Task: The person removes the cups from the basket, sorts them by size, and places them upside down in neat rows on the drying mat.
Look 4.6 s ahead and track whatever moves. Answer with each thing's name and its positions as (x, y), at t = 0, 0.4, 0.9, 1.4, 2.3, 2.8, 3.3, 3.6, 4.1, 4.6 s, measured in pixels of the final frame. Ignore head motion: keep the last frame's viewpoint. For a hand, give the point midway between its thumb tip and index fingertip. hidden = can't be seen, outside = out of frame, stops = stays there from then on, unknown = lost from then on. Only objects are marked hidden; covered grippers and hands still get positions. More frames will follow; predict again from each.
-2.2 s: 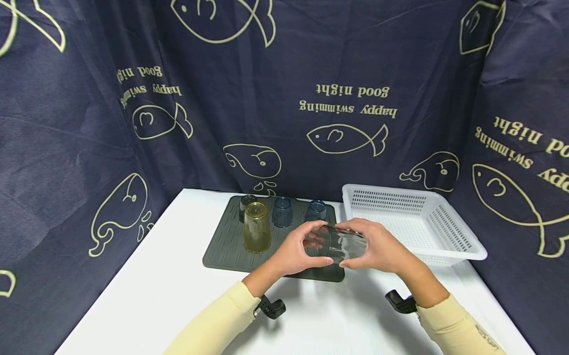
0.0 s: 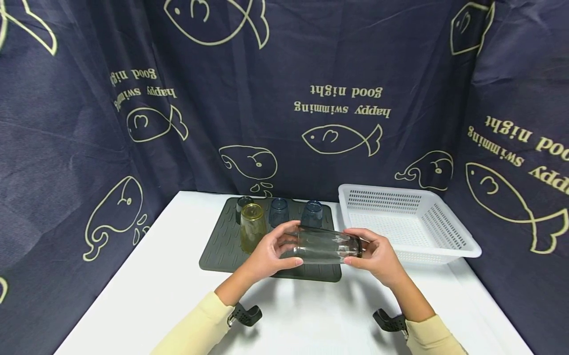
tall smoky gray glass: (325, 246) (323, 240) (318, 236) (316, 231) (315, 222) (312, 222) (309, 224) (307, 224) (305, 227) (303, 228)
left hand: (302, 242) (288, 243) (262, 251) (228, 247) (217, 250) stops
right hand: (346, 248) (342, 243) (335, 238) (330, 231) (327, 221) (322, 217) (316, 213) (312, 211) (305, 214) (303, 216)

